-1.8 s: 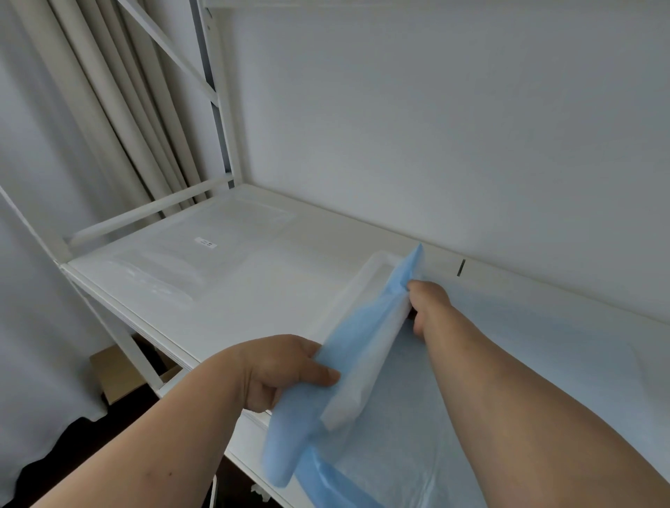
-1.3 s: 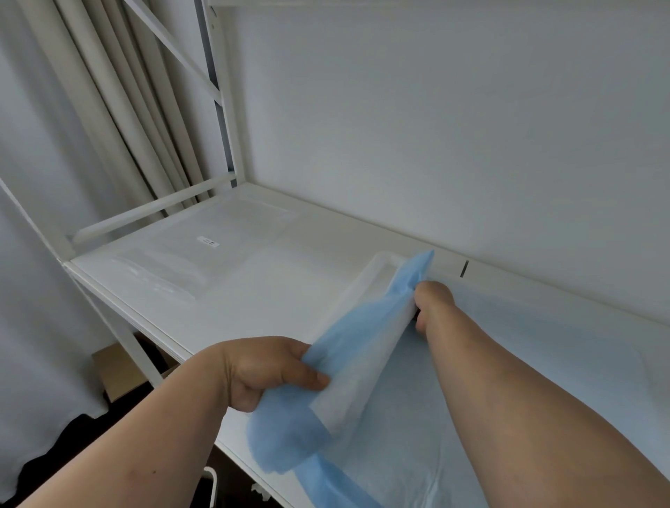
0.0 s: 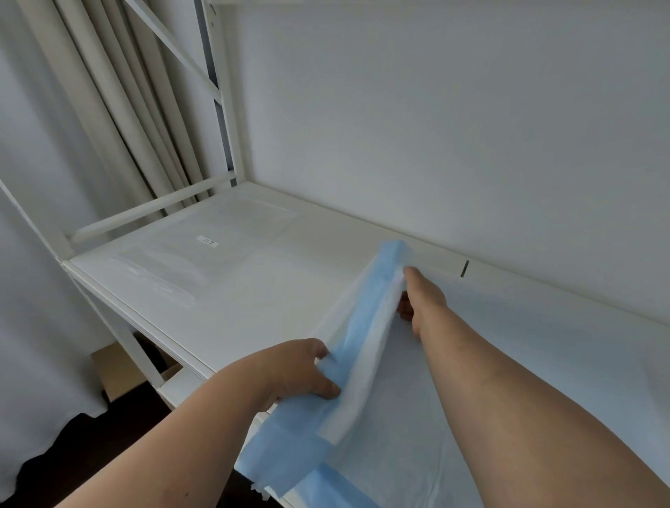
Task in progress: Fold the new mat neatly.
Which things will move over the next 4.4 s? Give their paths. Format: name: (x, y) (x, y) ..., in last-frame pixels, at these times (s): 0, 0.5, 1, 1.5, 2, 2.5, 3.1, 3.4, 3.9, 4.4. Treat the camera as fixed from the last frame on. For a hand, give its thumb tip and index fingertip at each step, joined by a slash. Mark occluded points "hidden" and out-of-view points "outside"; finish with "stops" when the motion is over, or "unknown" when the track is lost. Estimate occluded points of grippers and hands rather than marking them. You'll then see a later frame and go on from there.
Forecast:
light blue absorbent mat: (434, 393) (435, 395) (442, 395) (436, 390) (429, 386) (426, 379) (420, 378) (430, 381) (446, 399) (449, 402)
left hand: (338, 394)/(335, 365) (338, 360)/(358, 324) (353, 359)/(367, 339) (341, 339)/(334, 341) (348, 328)/(335, 348) (340, 331)/(338, 340) (336, 321)/(324, 311) (341, 307)/(333, 309) (368, 291)/(351, 286) (379, 282)/(370, 286)
right hand: (402, 272)/(396, 287) (388, 290)/(397, 296) (407, 272)/(404, 284) (407, 282)/(400, 289) (397, 281)/(375, 249) (399, 257)/(395, 260) (376, 281)/(385, 258) (405, 291)/(417, 273) (516, 319)/(524, 321) (556, 361)/(577, 363)

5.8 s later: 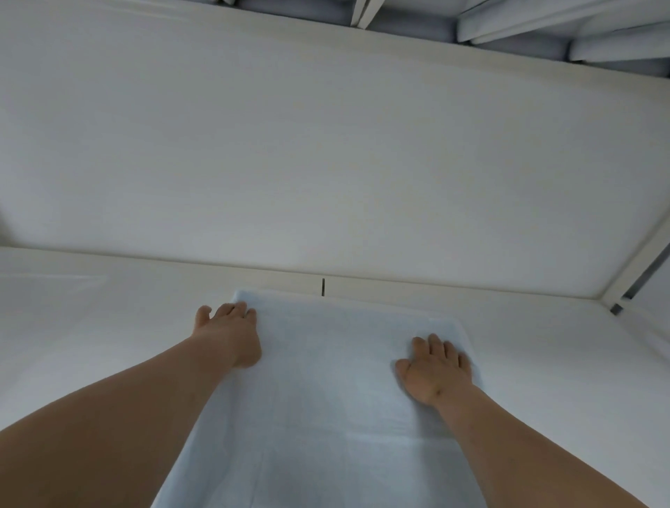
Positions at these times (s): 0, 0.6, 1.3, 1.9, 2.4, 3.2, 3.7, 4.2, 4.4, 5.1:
light blue absorbent mat: (340, 424) (338, 428) (347, 415) (345, 423) (344, 411) (334, 399) (335, 393) (337, 405) (338, 409) (358, 415)
left hand: (245, 338)/(250, 303) (286, 337)/(281, 309) (316, 371)/(289, 326) (307, 388)/(294, 344) (305, 374)/(293, 332) (250, 359)/(245, 336) (223, 353)/(209, 326) (219, 387)/(195, 348) (204, 413)/(192, 366) (309, 451)/(310, 395)
right hand: (402, 357)/(416, 335) (404, 353)/(415, 346) (386, 355)/(412, 333) (380, 373)/(399, 344) (379, 366)/(399, 340) (333, 377)/(350, 343) (333, 374)/(348, 340) (332, 391)/(346, 357) (356, 400)/(366, 376) (469, 431)/(462, 402)

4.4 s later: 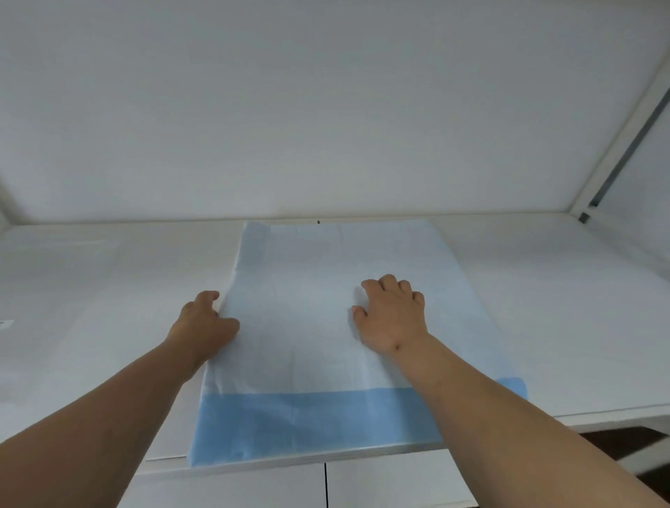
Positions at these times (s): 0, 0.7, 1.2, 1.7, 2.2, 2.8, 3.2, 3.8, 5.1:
light blue absorbent mat: (343, 312) (359, 310) (361, 310) (362, 311) (364, 312) (374, 313) (376, 316) (381, 320) (383, 319)
left hand: (235, 324)/(217, 296) (323, 336)/(318, 300) (407, 358)/(385, 327) (414, 367)/(390, 335) (425, 360)/(389, 336) (540, 410)/(495, 341) (484, 358)/(488, 330) (522, 360)/(491, 332) (496, 390)/(483, 338)
right hand: (357, 302)/(364, 286) (449, 312)/(443, 294) (490, 352)/(491, 336) (489, 334)/(484, 304) (495, 330)/(481, 335) (495, 342)/(485, 323) (519, 379)/(503, 312) (521, 372)/(525, 350) (556, 378)/(573, 378)

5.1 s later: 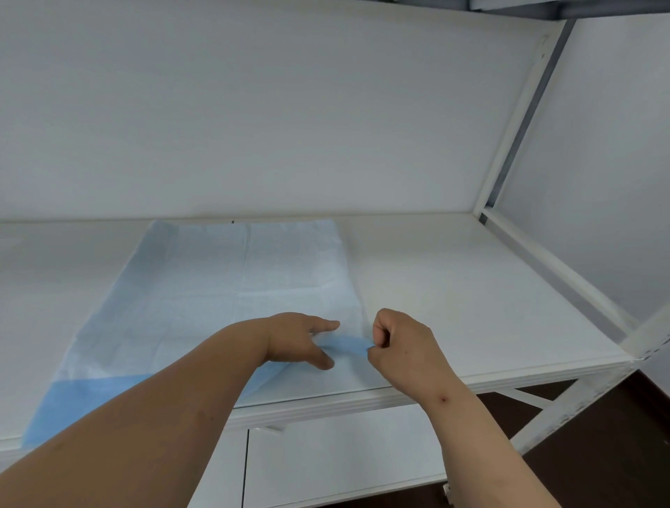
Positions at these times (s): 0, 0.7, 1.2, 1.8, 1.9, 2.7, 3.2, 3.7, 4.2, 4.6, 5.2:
light blue absorbent mat: (230, 302) (231, 301) (230, 300) (239, 300) (238, 301) (228, 307) (220, 281) (225, 258) (232, 275) stops
left hand: (333, 362)/(340, 320) (344, 325)/(338, 321) (347, 378)/(337, 312) (173, 311)/(155, 290) (141, 335)/(113, 316) (64, 397)/(57, 387) (67, 307)/(29, 300) (72, 263)/(76, 271) (97, 321)/(89, 320) (104, 328)/(84, 321) (198, 320)/(191, 295)
right hand: (380, 349)/(384, 346) (358, 342)/(353, 352) (352, 351)/(346, 352) (357, 331)/(352, 327) (356, 331)/(349, 326) (359, 326)/(361, 321) (355, 299)/(373, 293) (356, 273)/(352, 278) (357, 300)/(360, 308) (348, 320)/(358, 309) (274, 307)/(291, 283)

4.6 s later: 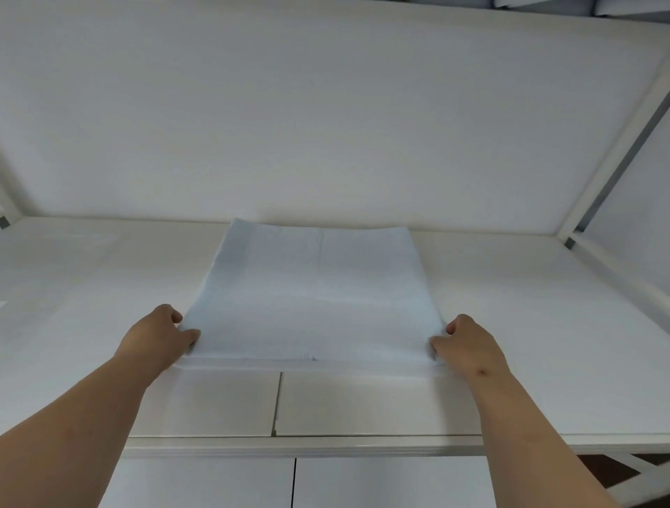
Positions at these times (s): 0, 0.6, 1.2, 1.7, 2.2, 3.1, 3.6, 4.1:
left hand: (195, 333)/(176, 324) (283, 335)/(273, 306) (303, 333)/(286, 301) (321, 348)/(294, 311) (281, 314)/(271, 289) (281, 308)/(256, 280) (284, 306)/(263, 280) (313, 330)/(290, 291)
right hand: (435, 352)/(446, 340) (360, 330)/(372, 303) (350, 333)/(366, 309) (333, 345)/(360, 314) (338, 331)/(362, 305) (343, 308)/(372, 281) (336, 307)/(362, 282) (319, 317)/(347, 286)

